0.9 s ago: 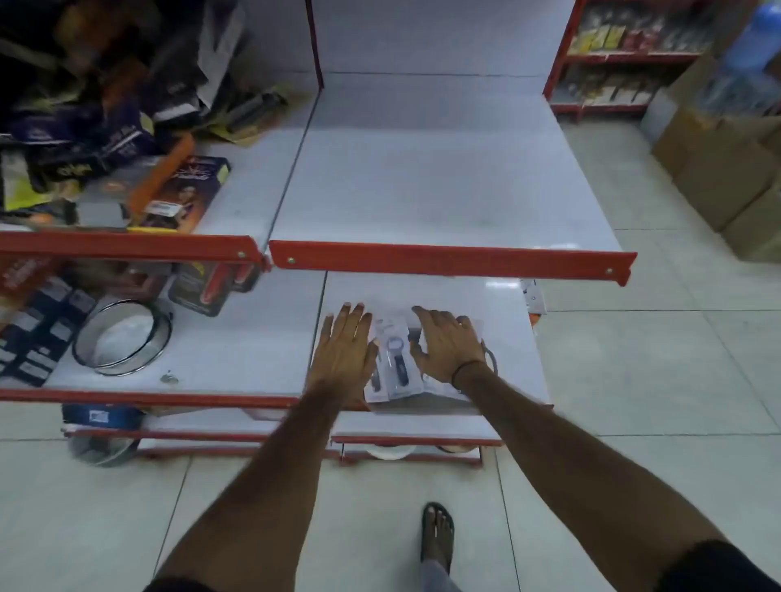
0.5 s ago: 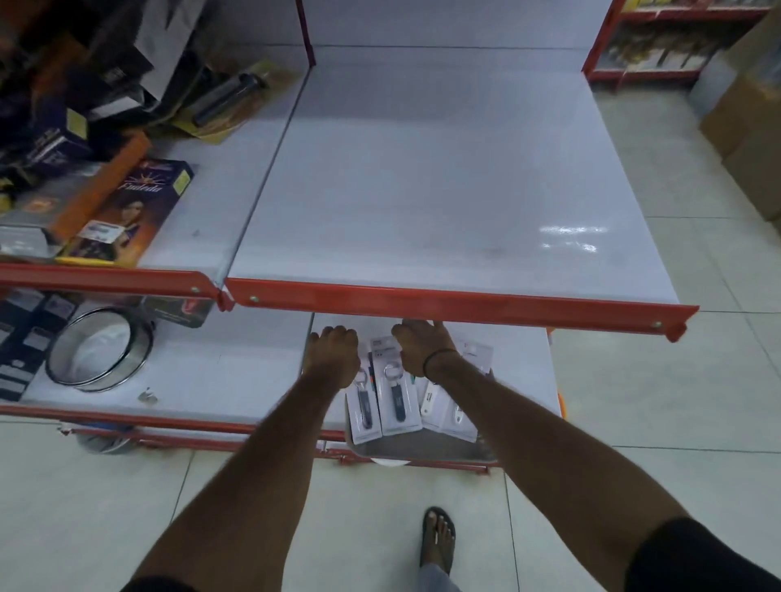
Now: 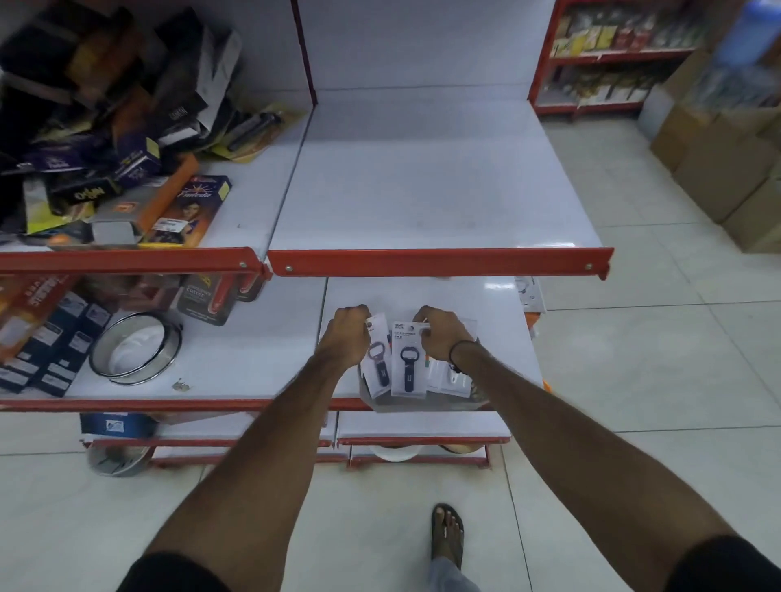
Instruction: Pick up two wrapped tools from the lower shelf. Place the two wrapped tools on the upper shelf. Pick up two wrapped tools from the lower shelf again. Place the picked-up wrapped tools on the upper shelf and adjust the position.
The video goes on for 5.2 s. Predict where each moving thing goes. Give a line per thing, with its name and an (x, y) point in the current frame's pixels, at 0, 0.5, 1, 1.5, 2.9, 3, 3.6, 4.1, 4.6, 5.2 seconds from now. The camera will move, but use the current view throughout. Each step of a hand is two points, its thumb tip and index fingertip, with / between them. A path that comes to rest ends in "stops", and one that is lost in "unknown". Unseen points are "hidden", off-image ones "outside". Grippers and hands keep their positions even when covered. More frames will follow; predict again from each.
packaged black bottle opener: (378, 361) (368, 326) (363, 196) (365, 225) stops
packaged black bottle opener: (409, 360) (457, 311) (446, 183) (414, 219) stops
packaged white bottle opener: (437, 375) (437, 375) (437, 375) (437, 375) (437, 375) (437, 375) (417, 357) (436, 294) (456, 176) (460, 227)
packaged white bottle opener: (458, 378) (458, 378) (458, 378) (458, 378) (458, 378) (458, 378) (458, 357) (512, 293) (535, 179) (516, 225)
left hand: (360, 325)/(365, 323) (338, 251)/(360, 253) (339, 141)/(354, 139) (349, 187)/(360, 169) (432, 333)/(433, 298) (435, 330)/(435, 304) (409, 333)/(414, 328) (414, 225)/(432, 219) (427, 127)/(443, 122) (413, 172)/(413, 155)
right hand: (428, 331)/(418, 322) (484, 250)/(456, 242) (475, 126)/(454, 115) (426, 179)/(419, 163) (473, 328)/(474, 307) (474, 327)/(472, 312) (476, 331)/(473, 322) (552, 225)/(530, 217) (569, 120)/(547, 118) (492, 164)/(493, 153)

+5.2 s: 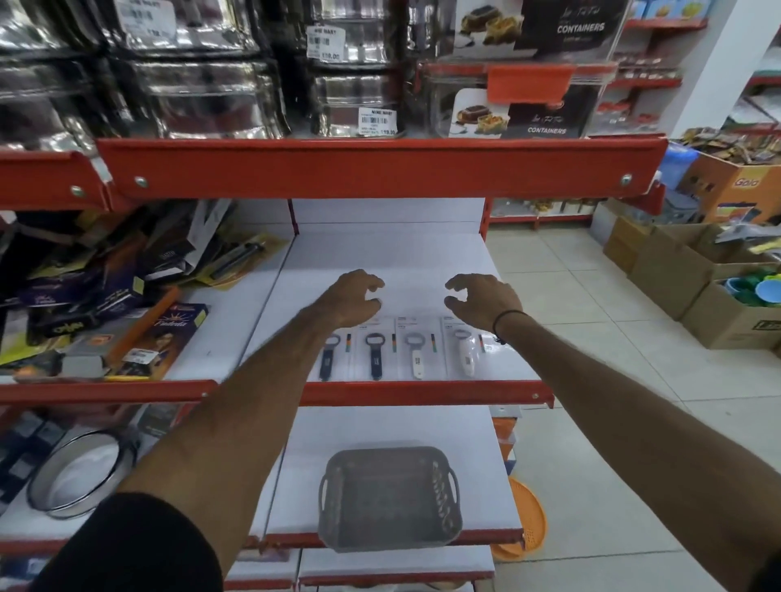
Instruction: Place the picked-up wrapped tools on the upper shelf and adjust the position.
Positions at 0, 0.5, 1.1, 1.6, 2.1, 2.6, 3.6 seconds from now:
left hand: (373, 305)/(374, 288) (314, 375)/(323, 334) (322, 362)/(328, 326) (369, 371)/(370, 332) (368, 372)/(369, 332) (402, 357)/(400, 317) (418, 375)/(413, 340)
right hand: (442, 301)/(443, 288) (379, 376)/(379, 338) (376, 371)/(377, 327) (424, 370)/(420, 329) (418, 372)/(414, 332) (462, 360)/(456, 315) (459, 373)/(448, 330)

